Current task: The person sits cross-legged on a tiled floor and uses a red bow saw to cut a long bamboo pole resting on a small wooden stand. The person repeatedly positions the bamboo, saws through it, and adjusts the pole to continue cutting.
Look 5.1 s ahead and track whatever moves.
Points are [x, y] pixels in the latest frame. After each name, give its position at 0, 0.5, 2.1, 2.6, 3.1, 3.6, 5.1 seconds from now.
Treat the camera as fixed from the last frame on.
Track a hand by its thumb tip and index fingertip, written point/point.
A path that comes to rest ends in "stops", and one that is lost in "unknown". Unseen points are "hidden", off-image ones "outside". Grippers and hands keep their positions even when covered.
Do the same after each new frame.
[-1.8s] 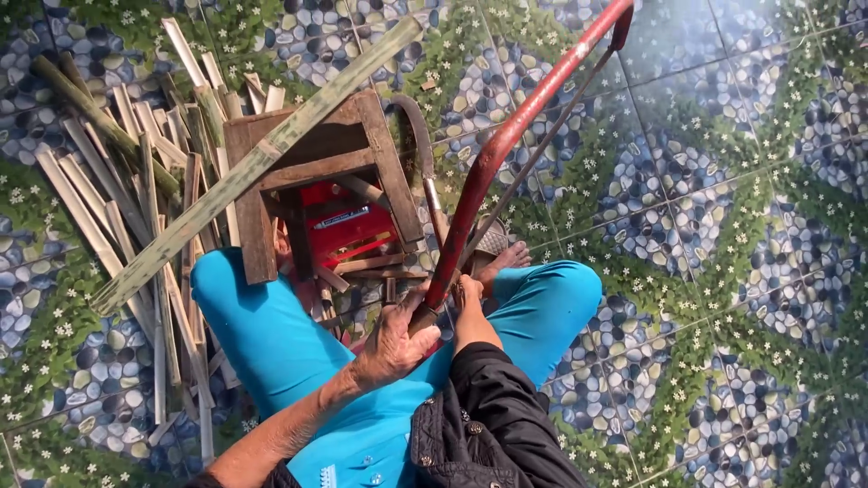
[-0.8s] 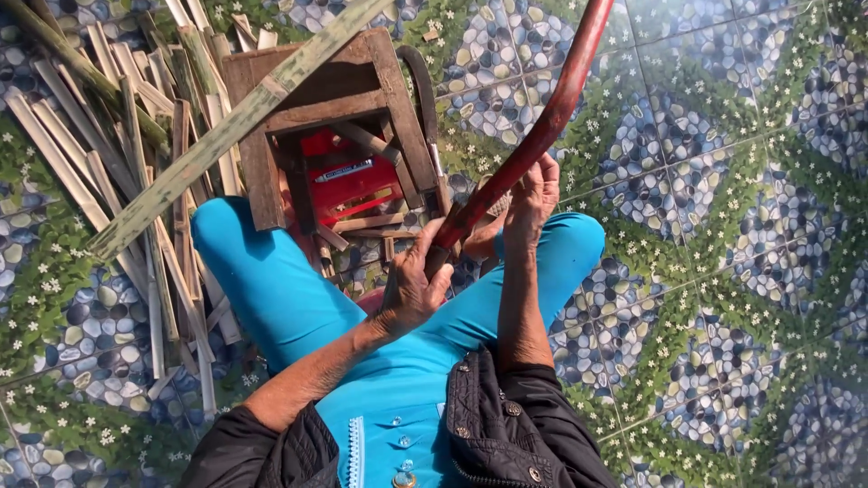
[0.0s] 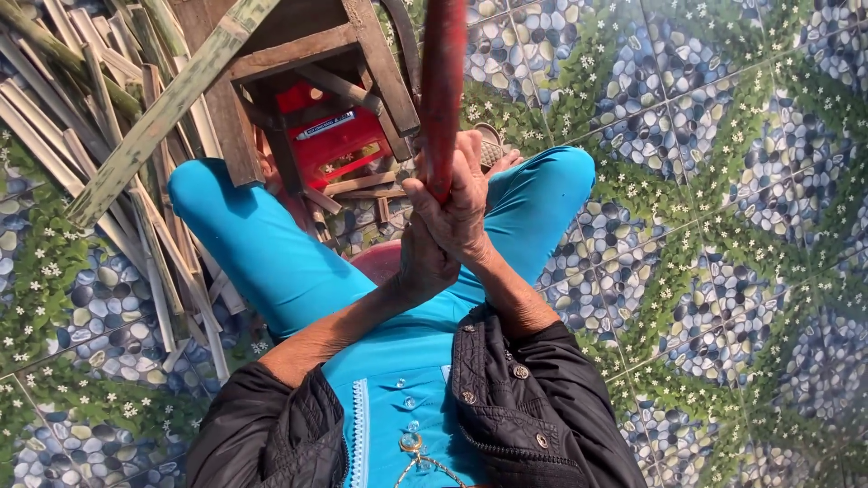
red bow saw: [443, 54] [393, 41] outside outside outside [621, 5] [568, 37]
long split green bamboo pole: [210, 57] [210, 57] [210, 57] [223, 81] [240, 65] [275, 134] [235, 142]
left hand: [461, 243]/[439, 202] [427, 158]/[422, 78] unknown
right hand: [403, 184]/[418, 178] [426, 201]/[440, 172] [477, 196]/[494, 152] [518, 219]/[542, 177] [523, 220]/[552, 177] [503, 239]/[521, 195] [497, 258]/[516, 221]

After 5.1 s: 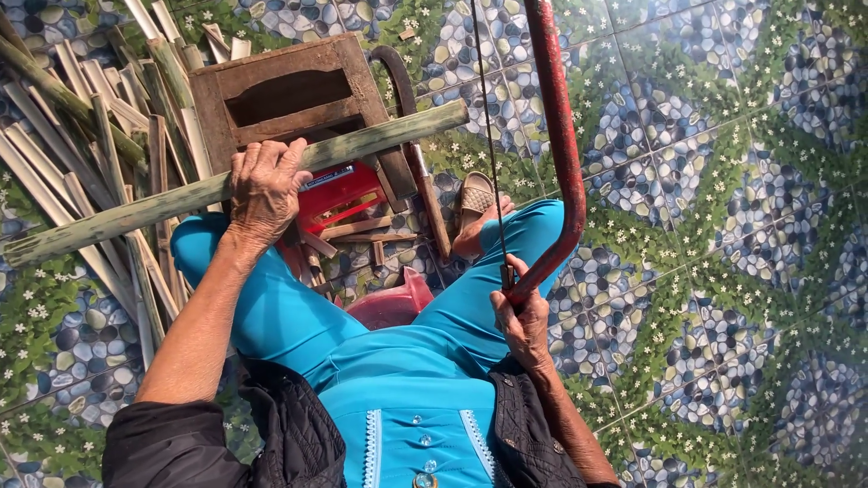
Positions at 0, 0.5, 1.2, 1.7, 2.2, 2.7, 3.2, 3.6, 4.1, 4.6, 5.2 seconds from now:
red bow saw: [556, 95] [518, 101] [490, 103] [482, 105] [484, 102] [472, 97] [470, 96] [436, 104] [463, 115] stops
long split green bamboo pole: [244, 182] [230, 186] [215, 200] [208, 202] [211, 194] [200, 209] [205, 205] [190, 204] stops
left hand: [315, 172]/[303, 140] [303, 175]/[291, 147] [291, 180]/[278, 153] [311, 172]/[293, 148] [298, 166]/[302, 150] [299, 164]/[295, 164] [360, 163]/[362, 139] [336, 167]/[343, 144] [348, 163]/[357, 133] [353, 161]/[360, 133] [360, 164]/[359, 128]
right hand: [492, 295]/[510, 259] [490, 302]/[500, 268] [481, 303]/[490, 268] [477, 304]/[485, 269] [475, 302]/[485, 266] [473, 302]/[481, 267] [475, 298]/[486, 262] [466, 308]/[476, 271] [462, 311]/[475, 274] [471, 303]/[481, 268] [470, 302]/[479, 268]

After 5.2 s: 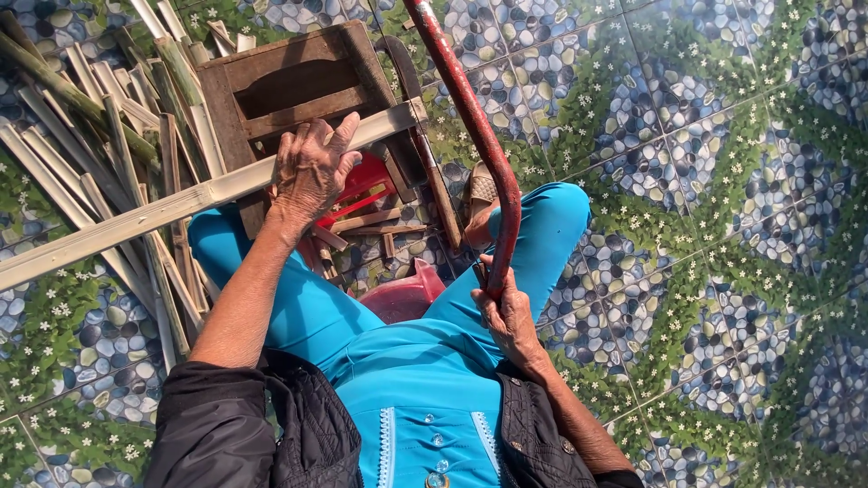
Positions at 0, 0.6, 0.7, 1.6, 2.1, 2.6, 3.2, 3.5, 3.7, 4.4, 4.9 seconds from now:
red bow saw: [465, 98] [464, 98] [460, 97] [471, 80] [482, 89] [497, 88] [492, 82] [490, 80] [491, 85] stops
left hand: [358, 154]/[355, 118] [365, 149]/[358, 118] [368, 148]/[359, 119] [383, 141]/[373, 110] [328, 152]/[317, 119] [326, 157]/[316, 117] [327, 160]/[316, 121] [326, 158]/[316, 120] [325, 158]/[315, 119] [327, 154]/[317, 152] [323, 151]/[315, 152]

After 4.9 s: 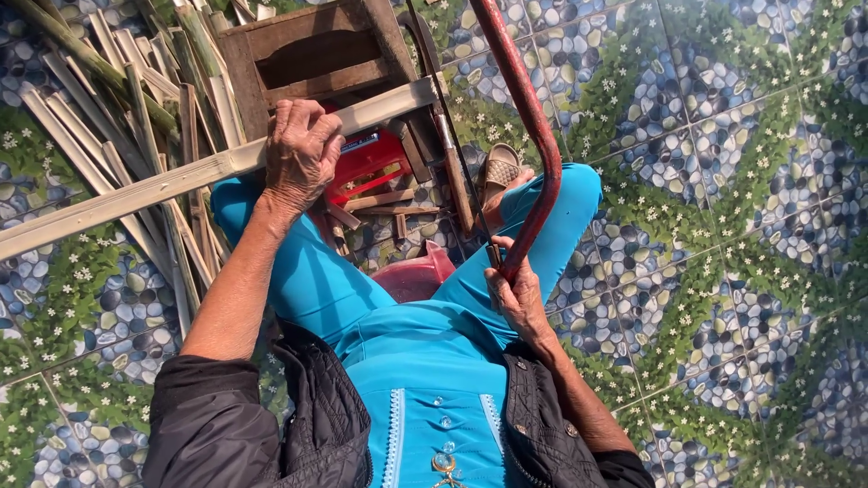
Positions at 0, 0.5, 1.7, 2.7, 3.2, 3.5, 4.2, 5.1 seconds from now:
red bow saw: [515, 76] [512, 72] [490, 78] [491, 88] stops
left hand: [341, 132]/[333, 132] [339, 132]/[332, 133] [382, 129]/[371, 112] [413, 127]/[404, 104] [424, 121]/[418, 101] stops
right hand: [488, 271]/[493, 240] [487, 269]/[493, 239] [483, 278]/[491, 245] [481, 293]/[492, 258] stops

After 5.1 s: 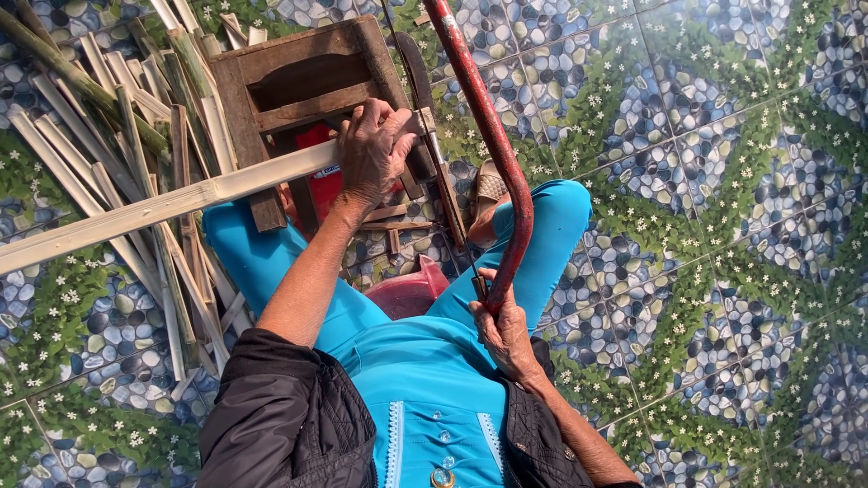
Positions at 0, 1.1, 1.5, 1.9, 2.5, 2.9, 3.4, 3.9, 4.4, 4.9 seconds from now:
red bow saw: [479, 102] [486, 101] [482, 103] [485, 106] [673, 119] [588, 107] [500, 108] [485, 103] [487, 96] [505, 107]
long split green bamboo pole: [198, 195] [195, 196] [199, 197] [198, 195] [226, 160] [194, 167] [197, 169] [194, 170] [190, 176] [203, 165]
left hand: [412, 136]/[406, 119] [415, 134]/[407, 117] [412, 133]/[407, 113] [413, 134]/[402, 113] [377, 82]/[372, 97] [374, 75]/[372, 76] [365, 89]/[371, 75] [350, 127]/[348, 113] [343, 130]/[333, 90] [333, 148]/[350, 111]
right hand: [471, 305]/[480, 272] [473, 304]/[482, 271] [473, 305]/[482, 272] [470, 306]/[481, 271] [525, 304]/[550, 266] [501, 313]/[519, 272] [478, 319]/[486, 278] [479, 313]/[486, 278] [483, 304]/[488, 271] [490, 315]/[494, 283]

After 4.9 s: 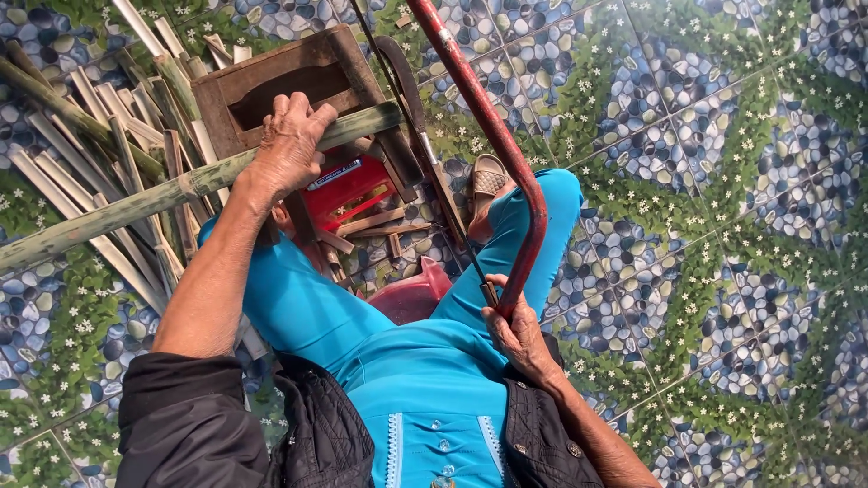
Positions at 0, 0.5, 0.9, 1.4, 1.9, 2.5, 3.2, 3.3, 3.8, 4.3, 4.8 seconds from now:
red bow saw: [481, 102] [502, 107] [524, 113] [538, 114] [540, 116] [535, 116] [515, 111] [513, 108] [504, 103] [483, 103] [492, 104]
long split green bamboo pole: [187, 187] [171, 80] [225, 49] [269, 21] [271, 27] [307, 29] [313, 26] [312, 30] [318, 35] [323, 43] [321, 42]
left hand: [317, 158]/[329, 120] [318, 111]/[352, 91] [358, 94]/[381, 91] [375, 86]/[385, 79] [371, 129]/[347, 124] [361, 122]/[354, 147] [378, 110]/[356, 121] [377, 107]/[354, 120] [373, 95]/[350, 112] [376, 99]/[354, 112] [360, 100]/[349, 115]
right hand: [485, 312]/[486, 279] [496, 327]/[499, 289] [507, 344]/[513, 306] [509, 347]/[514, 308] [508, 342]/[513, 304] [505, 344]/[511, 306] [499, 331]/[504, 297] [498, 325]/[503, 290] [497, 317]/[502, 276] [501, 312]/[500, 270] [493, 284]/[500, 242]

